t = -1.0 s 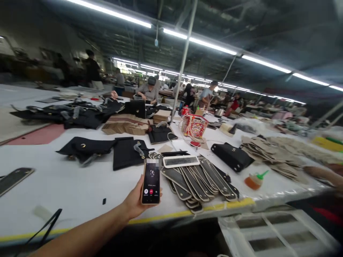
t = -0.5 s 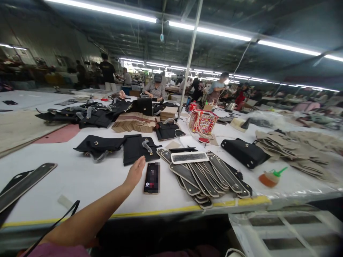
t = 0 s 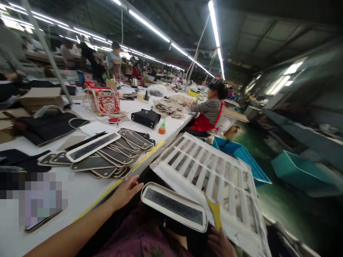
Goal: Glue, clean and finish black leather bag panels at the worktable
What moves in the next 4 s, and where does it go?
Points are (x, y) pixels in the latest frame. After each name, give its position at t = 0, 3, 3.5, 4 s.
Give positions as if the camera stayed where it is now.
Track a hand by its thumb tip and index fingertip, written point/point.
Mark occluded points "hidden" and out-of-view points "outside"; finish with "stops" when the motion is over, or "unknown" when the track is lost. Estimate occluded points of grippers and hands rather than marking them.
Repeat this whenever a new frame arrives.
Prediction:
black leather bag with white-edged panel: (174, 208) (146, 186) (167, 197) (173, 203)
left hand: (140, 185)/(139, 178) (142, 193)/(145, 188) (140, 187)/(145, 186) (145, 187)/(149, 185)

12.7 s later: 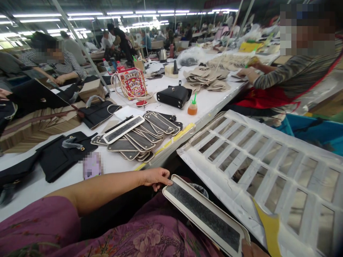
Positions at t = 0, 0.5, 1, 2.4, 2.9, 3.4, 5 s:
black leather bag with white-edged panel: (204, 216) (196, 211) (194, 207) hidden hidden (196, 213) (194, 212)

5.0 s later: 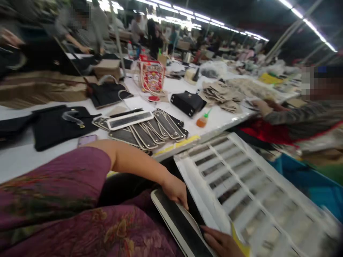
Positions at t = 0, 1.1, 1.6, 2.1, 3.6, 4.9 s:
black leather bag with white-edged panel: (180, 227) (172, 212) (180, 224) (188, 238) (183, 230) (188, 230)
left hand: (183, 208)/(186, 213) (165, 189)/(168, 197) unknown
right hand: (204, 235)/(199, 230) (174, 190)/(168, 187) unknown

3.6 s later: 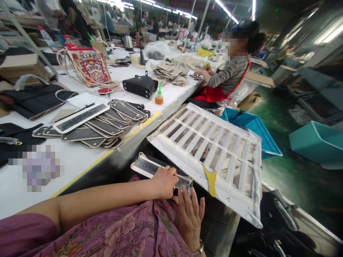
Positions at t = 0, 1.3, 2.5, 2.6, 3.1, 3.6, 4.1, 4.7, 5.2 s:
black leather bag with white-edged panel: (161, 173) (163, 171) (154, 166) (154, 165) (162, 170) (161, 173) (165, 175) (166, 174) (162, 173)
yellow plastic scraper: (211, 180) (211, 180) (211, 180) (211, 180) (211, 180) (211, 180) (211, 174) (225, 171) (198, 188)
left hand: (176, 186)/(175, 184) (150, 170)/(147, 170) (132, 159)/(132, 159) (131, 158)/(132, 159) (138, 164)/(139, 151) (145, 168)/(149, 149) (172, 195)/(182, 170) (173, 196)/(188, 171) (187, 177)/(195, 178)
right hand: (182, 201)/(179, 188) (156, 186)/(155, 176) (140, 174)/(138, 164) (138, 171)/(136, 162) (147, 177)/(150, 165) (203, 193)/(209, 184) (210, 181)/(213, 180) (224, 175)/(223, 176) (202, 178)/(203, 189)

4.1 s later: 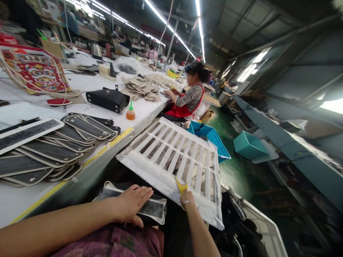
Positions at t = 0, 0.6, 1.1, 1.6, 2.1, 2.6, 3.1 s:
yellow plastic scraper: (182, 187) (192, 183) (169, 210) (166, 203) (165, 205) (164, 203) (163, 200)
left hand: (142, 228)/(153, 193) (143, 229)/(159, 193) (157, 201)/(166, 199) (155, 199)/(167, 200) (153, 201)/(162, 200) unknown
right hand: (181, 195)/(183, 193) (191, 187)/(191, 188) (172, 197)/(174, 209) (165, 186)/(167, 196) (162, 187)/(165, 196) unknown

